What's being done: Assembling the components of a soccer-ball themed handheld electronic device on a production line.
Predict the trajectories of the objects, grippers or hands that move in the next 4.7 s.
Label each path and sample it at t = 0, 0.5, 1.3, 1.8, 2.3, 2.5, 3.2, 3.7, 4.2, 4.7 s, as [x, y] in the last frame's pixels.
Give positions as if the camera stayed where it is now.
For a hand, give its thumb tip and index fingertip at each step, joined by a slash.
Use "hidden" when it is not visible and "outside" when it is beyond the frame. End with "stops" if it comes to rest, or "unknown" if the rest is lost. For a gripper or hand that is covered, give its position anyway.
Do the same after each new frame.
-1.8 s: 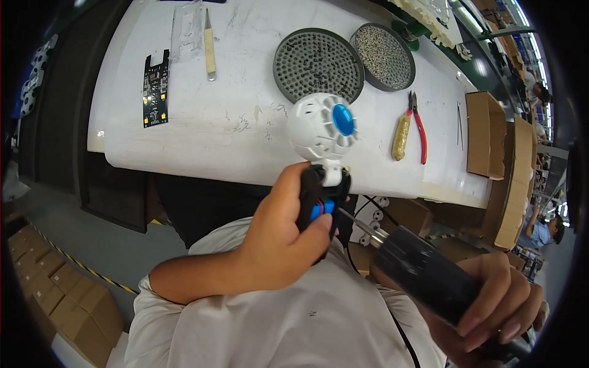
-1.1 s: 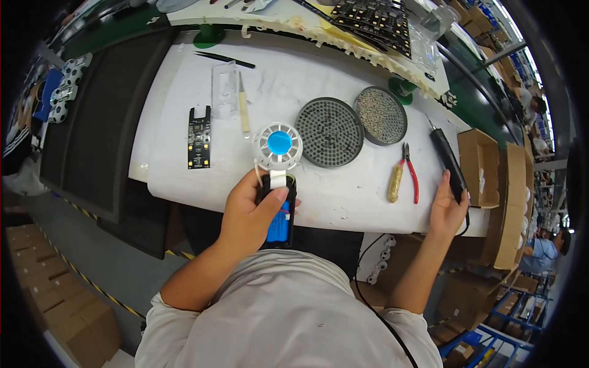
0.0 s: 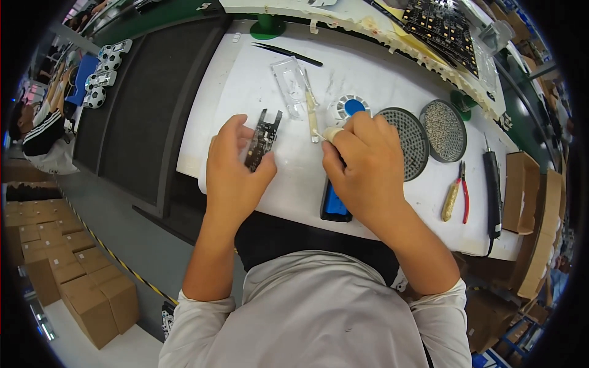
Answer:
handheld fan with white soccer-ball head and black handle: [342, 156] [342, 156] [342, 156] [342, 156] [342, 156] [342, 156] [342, 156] [342, 156] [327, 159] [331, 170]
black circuit board: [262, 142] [297, 164] [302, 161] [297, 151] [311, 156] [315, 157] [316, 162] [315, 159] [296, 168] [312, 167]
left hand: [270, 156]/[249, 119] [278, 178]/[296, 140] [292, 188]/[299, 149] [289, 175]/[296, 130] [292, 174]/[309, 128] [294, 173]/[316, 130] [302, 166]/[325, 154] [303, 166]/[327, 146] [297, 183]/[301, 143] [311, 188]/[310, 147]
right hand: [331, 147]/[336, 138] [333, 152]/[331, 143] [326, 162]/[328, 152] [331, 157]/[339, 153] [342, 153]/[346, 166] [341, 153]/[338, 163] [335, 159]/[335, 167] [338, 150]/[333, 160] [349, 164]/[356, 157] [343, 179]/[350, 171]

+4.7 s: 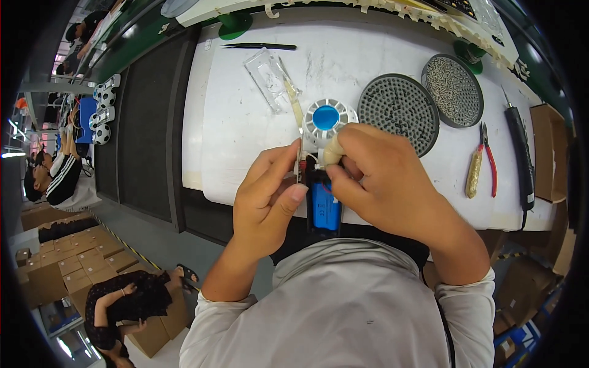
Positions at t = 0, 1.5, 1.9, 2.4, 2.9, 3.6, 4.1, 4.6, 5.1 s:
handheld fan with white soccer-ball head and black handle: [325, 164] [332, 157] [344, 166] [339, 166] stops
black circuit board: [300, 166] [310, 159] [322, 149] [303, 164] [299, 167] [322, 161] [309, 165] [318, 169] [324, 171]
left hand: [303, 187]/[296, 144] [314, 181]/[309, 129] [323, 167]/[319, 123] [292, 158]/[301, 133] [283, 163]/[294, 140] [313, 177]/[318, 146] [310, 190]/[310, 149] [322, 196]/[316, 154] [326, 196]/[320, 160]
right hand: [338, 172]/[342, 163] [334, 154]/[336, 146] [350, 154]/[352, 149] [336, 154]/[334, 150] [338, 158]/[336, 152] [351, 164]/[361, 160] [344, 163]/[345, 156] [346, 167]/[347, 161] [347, 168]/[348, 165]

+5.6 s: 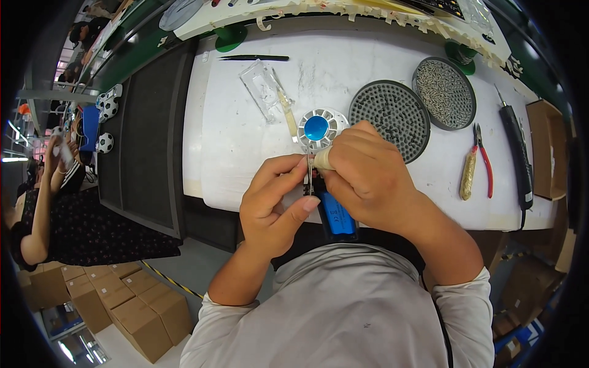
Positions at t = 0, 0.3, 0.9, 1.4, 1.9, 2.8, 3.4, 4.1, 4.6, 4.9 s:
handheld fan with white soccer-ball head and black handle: [327, 173] [326, 174] [323, 168] [324, 169] [301, 163] [301, 163] [310, 150] [318, 149] [322, 147] [312, 145]
black circuit board: [309, 175] [311, 176] [305, 172] [313, 170] [314, 157] [281, 170] [290, 168] [292, 164] [302, 162] [303, 173]
left hand: [315, 201]/[306, 165] [319, 199]/[308, 165] [310, 197]/[302, 162] [314, 192]/[309, 158] [318, 168]/[308, 132] [281, 179]/[281, 146] [295, 190]/[288, 152] [298, 187]/[293, 152] [310, 181]/[306, 149] [318, 194]/[299, 147]
right hand: [332, 171]/[326, 166] [330, 169]/[327, 166] [321, 168]/[331, 162] [328, 166]/[335, 162] [341, 188]/[341, 180] [311, 173]/[306, 167] [316, 168]/[314, 160] [316, 163]/[316, 157] [319, 160]/[325, 159] [321, 182]/[336, 184]

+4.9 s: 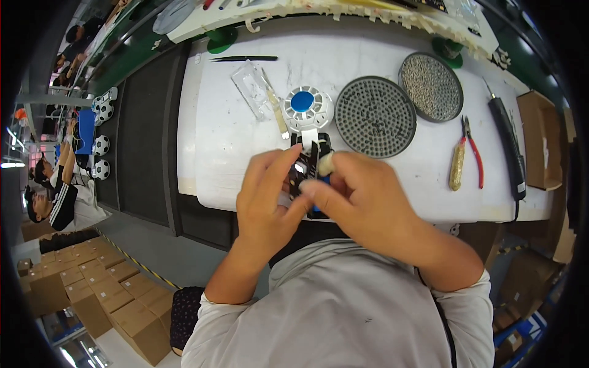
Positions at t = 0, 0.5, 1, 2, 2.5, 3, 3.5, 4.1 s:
handheld fan with white soccer-ball head and black handle: [310, 147] [294, 179] [306, 211] [315, 214] [319, 213] [325, 231] [330, 254] [347, 206]
black circuit board: [303, 172] [314, 222] [336, 251] [335, 251] [343, 249] hidden hidden [348, 247]
left hand: [317, 190]/[297, 148] [296, 188]/[315, 161] [314, 262]/[327, 192] [330, 259]/[342, 219] [336, 257]/[347, 219] [343, 267]/[355, 237] [342, 288]/[367, 267] [337, 241]/[343, 201]
right hand: [320, 180]/[334, 181] [327, 228]/[328, 219] [346, 257]/[342, 239] [354, 251]/[357, 239] [358, 254]/[363, 241] [365, 258]/[363, 251] [359, 265]/[371, 246] [352, 248]/[350, 202]

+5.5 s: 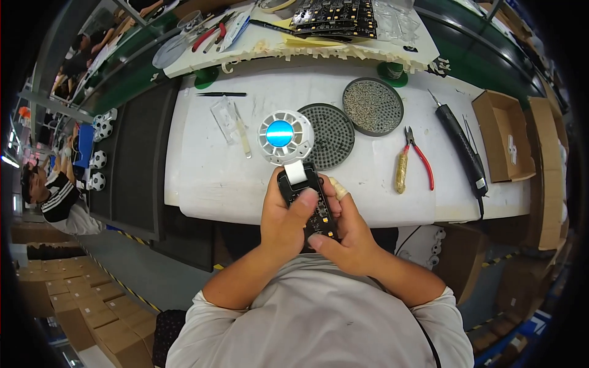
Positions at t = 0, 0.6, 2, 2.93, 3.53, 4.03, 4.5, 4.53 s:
handheld fan with white soccer-ball head and black handle: [295, 175] [298, 178] [291, 198] [281, 202] [285, 207] [299, 205] [286, 210] [286, 211]
black circuit board: [311, 210] [308, 209] [304, 228] [294, 232] [296, 235] [310, 235] [294, 241] [294, 242]
left hand: [314, 194]/[309, 172] [312, 199]/[312, 174] [287, 201]/[290, 155] [250, 188]/[263, 147] [255, 193]/[263, 147] unknown
right hand: [315, 239]/[319, 180] [317, 221]/[319, 177] [312, 239]/[307, 209] [306, 246]/[307, 211] [309, 250]/[310, 210] [310, 248]/[311, 208] [305, 253]/[301, 210] [305, 252]/[300, 210]

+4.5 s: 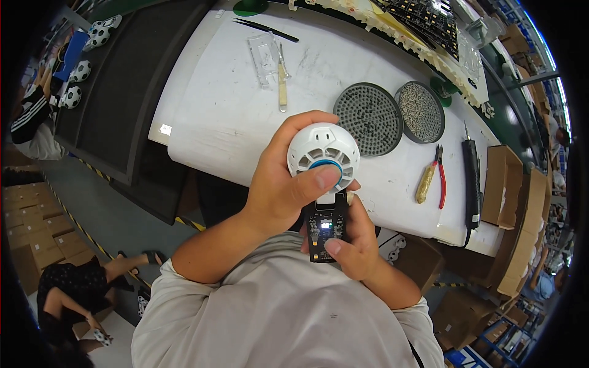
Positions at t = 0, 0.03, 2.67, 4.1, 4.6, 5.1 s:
handheld fan with white soccer-ball head and black handle: [325, 189] [325, 190] hidden hidden [537, 158] [529, 175]
black circuit board: [326, 227] [326, 229] hidden hidden [517, 156] hidden
left hand: [334, 172]/[330, 117] [336, 175]/[332, 120] [248, 103]/[266, 120] [286, 117]/[270, 81] [271, 90]/[268, 85] [268, 90]/[274, 95]
right hand: [327, 242]/[325, 190] [328, 240]/[325, 189] [511, 211]/[513, 196] [441, 147]/[463, 102] [482, 120]/[472, 105] [475, 155]/[466, 133]

